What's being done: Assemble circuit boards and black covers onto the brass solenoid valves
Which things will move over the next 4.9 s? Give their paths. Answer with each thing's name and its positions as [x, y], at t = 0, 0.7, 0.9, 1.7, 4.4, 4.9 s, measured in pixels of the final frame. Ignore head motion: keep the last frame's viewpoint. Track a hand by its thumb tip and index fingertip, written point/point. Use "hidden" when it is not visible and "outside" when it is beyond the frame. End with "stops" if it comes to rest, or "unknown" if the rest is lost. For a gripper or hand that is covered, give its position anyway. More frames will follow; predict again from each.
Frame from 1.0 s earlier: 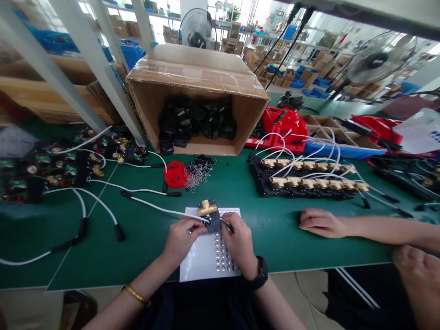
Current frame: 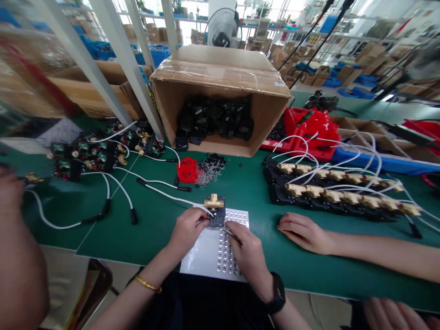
brass solenoid valve with black housing: [215, 210] [217, 213] [215, 211] [217, 217] [423, 276] outside
black tweezers: [232, 235] hidden hidden [224, 219] hidden hidden
left hand: [207, 220]/[207, 220] [199, 222]/[201, 219] [203, 238]/[206, 237] [206, 217]/[210, 218] unknown
right hand: [235, 231]/[226, 220] [229, 221]/[220, 196] [226, 219]/[217, 200] [227, 228]/[224, 209] [404, 273]/[430, 276] [430, 235]/outside

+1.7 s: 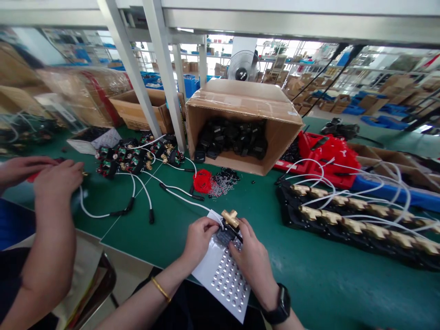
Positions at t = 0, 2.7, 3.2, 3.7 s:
brass solenoid valve with black housing: [228, 228] outside outside hidden
black tweezers: [234, 232] hidden hidden [398, 320]
right hand: [236, 243]/[234, 222] outside outside [369, 297]/[363, 288]

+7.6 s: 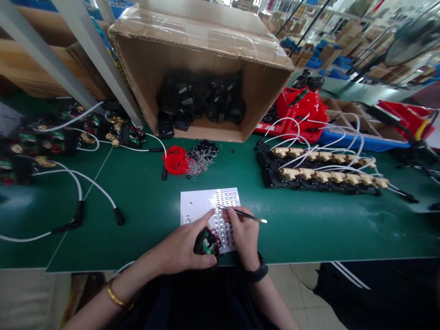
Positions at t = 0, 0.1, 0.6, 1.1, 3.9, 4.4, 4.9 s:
brass solenoid valve with black housing: [208, 244] [207, 243] [203, 243] [196, 208] hidden hidden [209, 210]
black plastic cover: hidden hidden hidden hidden [244, 130] [274, 213] [255, 206]
left hand: [215, 263]/[214, 210] [215, 261]/[214, 210] [211, 262]/[213, 214] [204, 225]/[190, 193] unknown
right hand: [230, 208]/[229, 210] [229, 208]/[229, 211] [229, 210]/[229, 211] [237, 209]/[238, 209] [253, 131]/[247, 144] [265, 228]/[282, 207] [265, 201]/[246, 198]

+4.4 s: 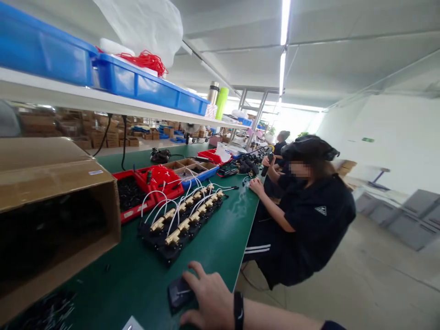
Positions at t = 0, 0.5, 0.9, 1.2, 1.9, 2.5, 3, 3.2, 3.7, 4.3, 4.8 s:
black plastic cover: [180, 293] [145, 328] outside outside outside hidden hidden hidden hidden hidden hidden
black tweezers: hidden hidden hidden hidden outside outside [87, 298] [91, 299] [99, 303] outside outside
right hand: [181, 324]/[183, 276] [152, 306]/outside outside outside outside outside [85, 324]/[85, 320] outside outside outside outside

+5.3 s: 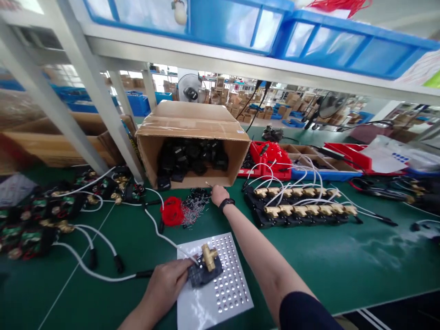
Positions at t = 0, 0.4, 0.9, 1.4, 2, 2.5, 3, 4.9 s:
brass solenoid valve with black housing: [34, 242] [34, 242] [34, 242] [34, 242] [34, 242] [34, 242] [34, 242] [11, 239]
black tweezers: [235, 242] [243, 250] [233, 284] [233, 281] [227, 287] [229, 292] [223, 274] hidden
left hand: [186, 270]/[197, 266] [165, 275]/[164, 258] [162, 276]/[166, 283] [173, 292]/[172, 284] [194, 299]/[199, 296] [198, 292]/[195, 294] [190, 279]/[179, 280] [36, 233]/[1, 253]
right hand: [209, 189]/[211, 188] [229, 253]/[227, 253] [227, 284]/[224, 286] [226, 280]/[224, 283] [226, 284]/[220, 286] [229, 291]/[218, 283] [218, 290]/[217, 245] unknown

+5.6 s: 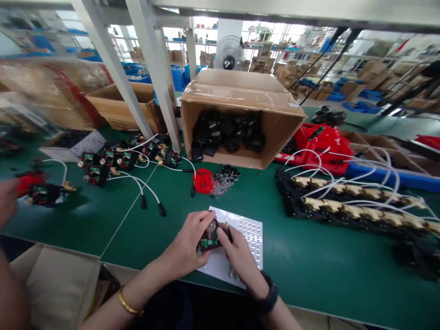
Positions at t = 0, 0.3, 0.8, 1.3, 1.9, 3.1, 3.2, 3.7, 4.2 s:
brass solenoid valve with black housing: [210, 235] [213, 231] [217, 224] [227, 251] [232, 255] [223, 221] stops
black tweezers: [229, 233] [233, 232] [247, 257] [269, 243] [267, 242] [257, 229] stops
left hand: [205, 247]/[215, 214] [216, 248]/[209, 214] [220, 240]/[215, 212] [227, 273]/[231, 248] [230, 285]/[240, 248] [226, 240]/[218, 210] stops
right hand: [217, 227]/[209, 221] [223, 231]/[215, 227] [251, 257]/[248, 236] [284, 230]/[262, 240] [250, 232]/[250, 237] [246, 225]/[249, 226] [244, 226]/[247, 226] [247, 226]/[248, 227] [243, 224]/[246, 226]

